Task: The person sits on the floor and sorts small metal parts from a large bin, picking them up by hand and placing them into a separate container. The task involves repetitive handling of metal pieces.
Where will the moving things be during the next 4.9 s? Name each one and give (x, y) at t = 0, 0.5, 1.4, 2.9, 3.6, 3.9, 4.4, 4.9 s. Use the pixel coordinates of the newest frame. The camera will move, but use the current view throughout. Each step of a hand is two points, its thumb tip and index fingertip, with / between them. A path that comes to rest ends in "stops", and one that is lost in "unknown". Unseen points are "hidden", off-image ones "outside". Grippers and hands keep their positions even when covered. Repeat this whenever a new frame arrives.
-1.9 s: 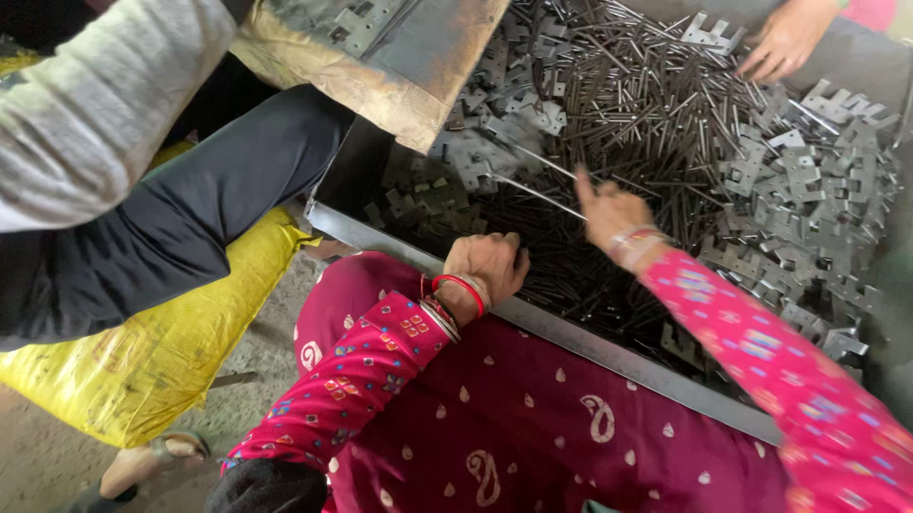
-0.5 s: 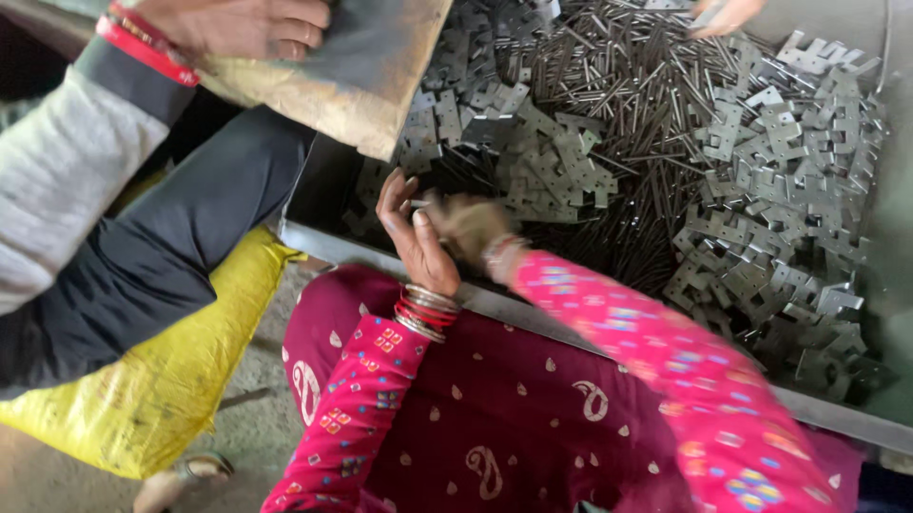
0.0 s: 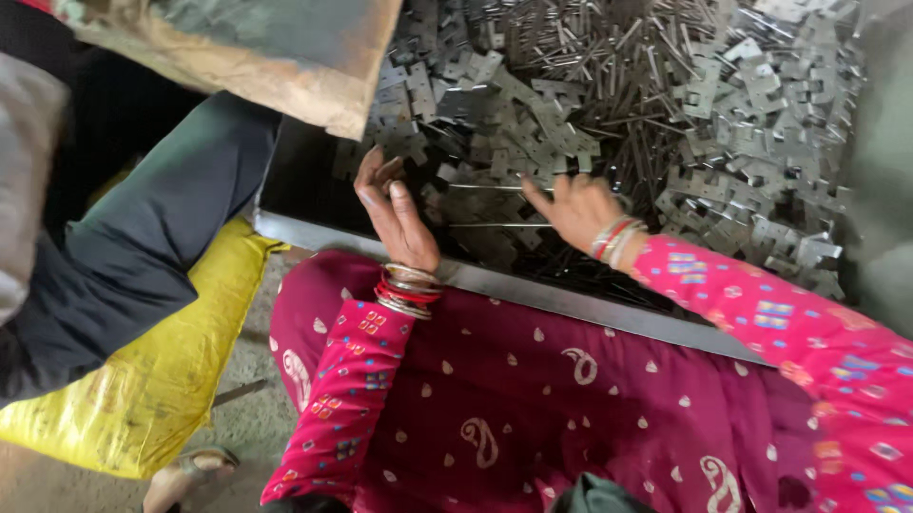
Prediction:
U-shaped wire tongs: (499, 207) (519, 215) (480, 182) (606, 205) (602, 215) (617, 245) (617, 245) (621, 229)
left hand: (393, 188)/(375, 156) (413, 182)/(411, 162) (473, 194)/(480, 169) (573, 197)/(610, 173) (560, 240)/(556, 212) (577, 266)/(570, 235) (581, 272)/(567, 238) (590, 256)/(579, 241)
right hand: (563, 209)/(528, 183) (568, 243)/(550, 200) (649, 256)/(665, 271) (705, 287)/(707, 310) (693, 284)/(701, 307) (697, 283)/(703, 288) (695, 287)/(700, 270) (688, 288)/(693, 279)

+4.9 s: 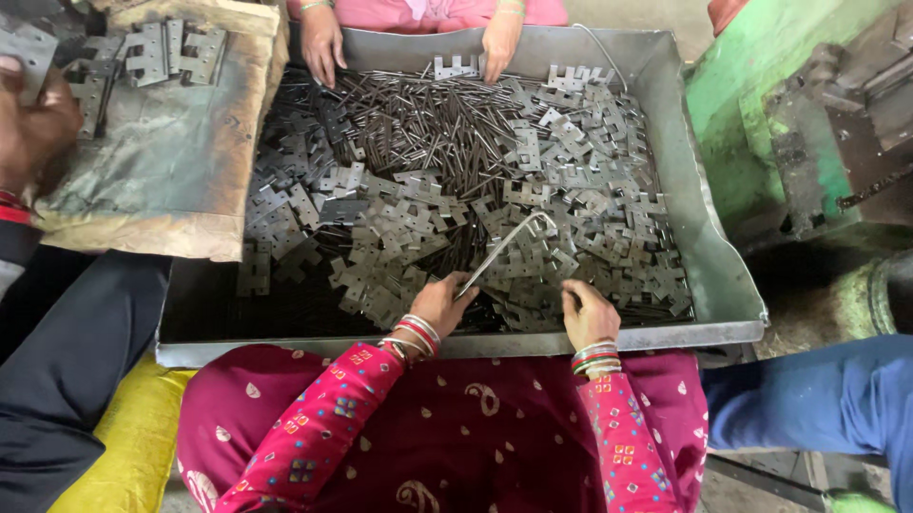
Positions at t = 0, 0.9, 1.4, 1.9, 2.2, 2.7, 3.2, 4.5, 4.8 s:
U-shaped wire tongs: (491, 261) (454, 264) (517, 267) (561, 272) (614, 229) (616, 257) (562, 251) stops
notched steel hinge leaf: hidden hidden hidden hidden hidden hidden hidden (411, 224) (450, 249)
notched steel hinge leaf: hidden hidden hidden hidden hidden hidden hidden (537, 234) (525, 272)
left hand: (476, 290)/(467, 280) (463, 274)/(471, 273) (482, 277)/(497, 290) (493, 283)/(485, 283) (433, 224)/(405, 184) (467, 258)/(460, 227) (422, 275)/(416, 257) (402, 218)/(412, 215) (455, 249)/(454, 244)
right hand: (564, 291)/(566, 283) (557, 292)/(569, 294) (510, 284)/(496, 286) (556, 278)/(552, 272) (615, 269)/(621, 257) (642, 279)/(656, 273) (515, 284)/(510, 264) (513, 239)/(517, 238) (523, 250)/(511, 255)

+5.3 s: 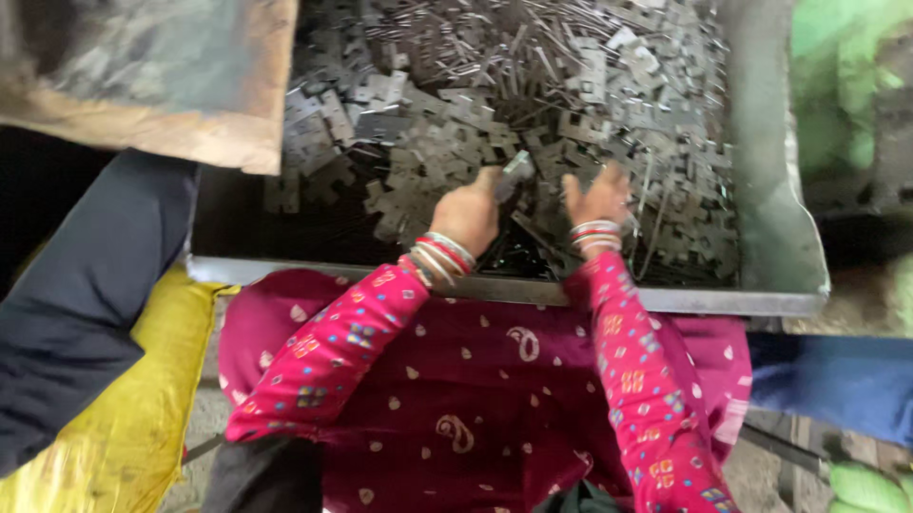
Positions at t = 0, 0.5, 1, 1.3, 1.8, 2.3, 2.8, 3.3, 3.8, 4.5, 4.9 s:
notched steel hinge leaf: (514, 174) (297, 32) (167, 46) (167, 46) (167, 46) hidden hidden hidden hidden hidden hidden
notched steel hinge leaf: (516, 171) (303, 32) (198, 42) (198, 42) (198, 42) hidden hidden hidden hidden hidden hidden
notched steel hinge leaf: hidden hidden (641, 195) (655, 211) (511, 219) (500, 236) (622, 219) (588, 226) (491, 139) (179, 50) (179, 50)
notched steel hinge leaf: hidden hidden hidden hidden (473, 161) (457, 168) (473, 169) (488, 170) (486, 139) (156, 44) (156, 44)
left hand: (487, 201)/(494, 176) (297, 56)/(297, 64) (376, 92)/(372, 92) (484, 220)/(482, 215) (470, 158)/(464, 148) (467, 179)/(457, 168) (466, 200)/(469, 194) (486, 173)/(481, 157) (479, 159)/(477, 134) (316, 45)/(301, 30) (454, 188)/(455, 177)
right hand: (565, 178)/(606, 162) (610, 176)/(624, 169) (660, 192)/(666, 184) (677, 187)/(664, 179) (509, 230)/(511, 221) (502, 247)/(499, 234) (657, 187)/(629, 191) (586, 212)/(567, 197) (523, 197)/(517, 192) (533, 231)/(549, 196) (649, 192)/(619, 179)

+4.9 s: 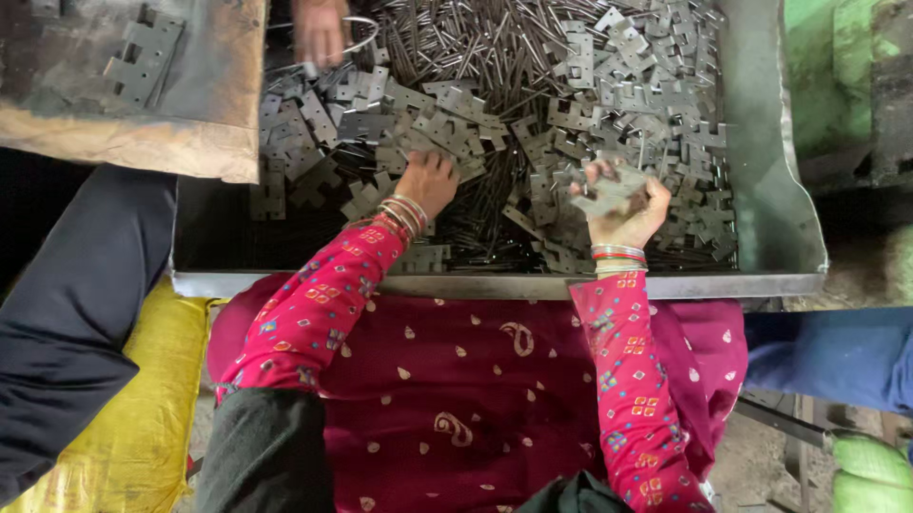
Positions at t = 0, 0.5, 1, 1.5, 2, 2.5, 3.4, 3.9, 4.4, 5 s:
notched steel hinge leaf: (611, 190) (511, 180) (502, 192) (567, 212) (462, 117) (121, 22) (157, 61) hidden hidden hidden
notched steel hinge leaf: hidden (433, 163) (435, 170) (474, 145) (459, 116) (113, 23) (134, 59) hidden hidden hidden
notched steel hinge leaf: hidden hidden hidden hidden hidden hidden (630, 151) (517, 165) (497, 180) (560, 200)
notched steel hinge leaf: hidden hidden hidden hidden hidden hidden hidden hidden (476, 200) (484, 149)
left hand: (447, 182)/(447, 170) (433, 156)/(423, 155) (425, 163)/(418, 160) (470, 146)/(474, 139) (443, 143)/(442, 121) (101, 40)/(82, 18) (453, 192)/(452, 189) (454, 207)/(455, 189) (466, 208)/(466, 189) (489, 157)/(480, 146)
right hand: (642, 175)/(611, 163) (498, 189)/(509, 187) (490, 206)/(498, 196) (579, 178)/(565, 177) (509, 198)/(525, 188) (533, 217)/(554, 208) (650, 178)/(665, 162) (500, 168)/(506, 168) (502, 184)/(503, 178) (567, 173)/(560, 167)

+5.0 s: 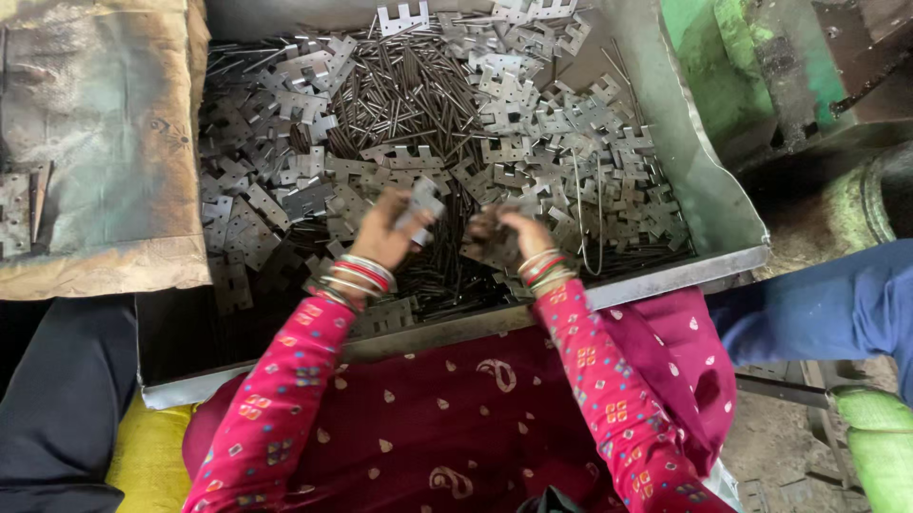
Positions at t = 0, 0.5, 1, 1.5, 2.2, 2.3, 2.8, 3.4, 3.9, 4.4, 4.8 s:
notched steel hinge leaf: (505, 235) (397, 188) (98, 156) hidden hidden hidden hidden hidden hidden hidden hidden
notched steel hinge leaf: (419, 208) (393, 188) (90, 159) hidden hidden hidden hidden hidden hidden hidden hidden
notched steel hinge leaf: hidden hidden hidden (474, 228) (539, 224) (507, 238) (504, 241) (501, 243) (426, 232) (43, 177) (63, 212)
notched steel hinge leaf: hidden hidden hidden hidden (382, 218) (377, 214) (400, 210) (356, 185) (420, 230) (34, 180) (36, 211)
left hand: (426, 214)/(416, 205) (382, 211)/(379, 195) (92, 175)/(51, 146) (380, 234)/(380, 213) (376, 208)/(374, 196) (367, 200)/(363, 198) (406, 191)/(400, 184) (312, 145)/(353, 172) (418, 226)/(419, 216) (79, 176)/(42, 159) (361, 223)/(356, 214)
right hand: (504, 209)/(497, 205) (463, 226)/(473, 219) (480, 266)/(487, 250) (488, 228)/(488, 227) (541, 204)/(533, 215) (509, 209)/(500, 216) (437, 221)/(449, 217) (505, 207)/(496, 210) (440, 206)/(420, 220) (482, 214)/(498, 204) (476, 204)/(490, 190)

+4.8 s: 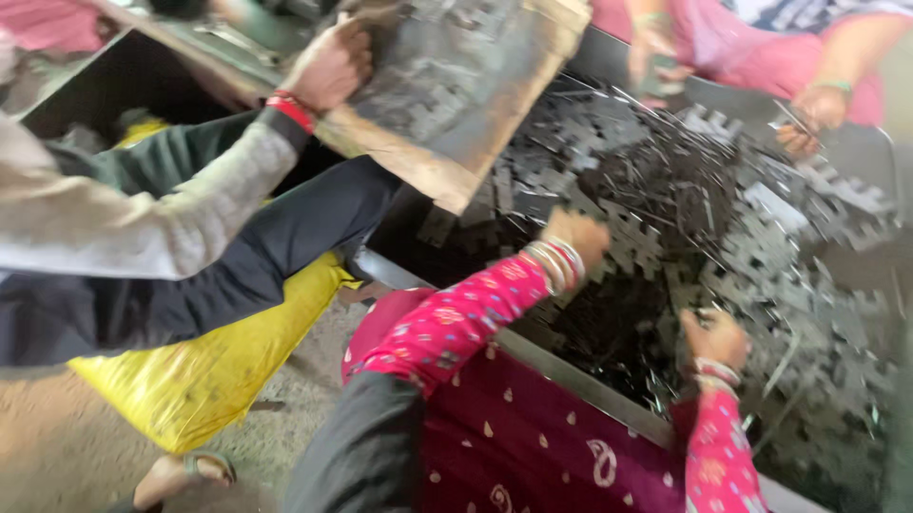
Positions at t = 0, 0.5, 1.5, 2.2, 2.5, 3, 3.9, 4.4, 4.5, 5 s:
notched steel hinge leaf: hidden (696, 330) (612, 309) (681, 326) (664, 354) (626, 172) (424, 110) (424, 110) (424, 110) hidden
notched steel hinge leaf: hidden hidden (624, 250) (620, 251) (627, 272) (620, 173) (412, 102) (412, 102) (412, 102) hidden
notched steel hinge leaf: hidden hidden hidden hidden hidden hidden hidden (574, 238) (571, 236) (635, 275)
left hand: (590, 254)/(589, 244) (587, 286)/(587, 274) (619, 251)/(623, 248) (624, 248)/(623, 245) (637, 272)/(633, 260) (588, 193)/(597, 184) (582, 254)/(573, 252) (568, 272)/(572, 264) (576, 264)/(575, 256) (628, 276)/(630, 263)
right hand: (682, 310)/(703, 309) (738, 333)/(732, 328) (615, 326)/(620, 322) (672, 321)/(682, 317) (696, 332)/(679, 322) (599, 327)/(603, 319) (577, 342)/(593, 339) (672, 349)/(691, 347) (666, 360)/(683, 355) (750, 355)/(740, 352)

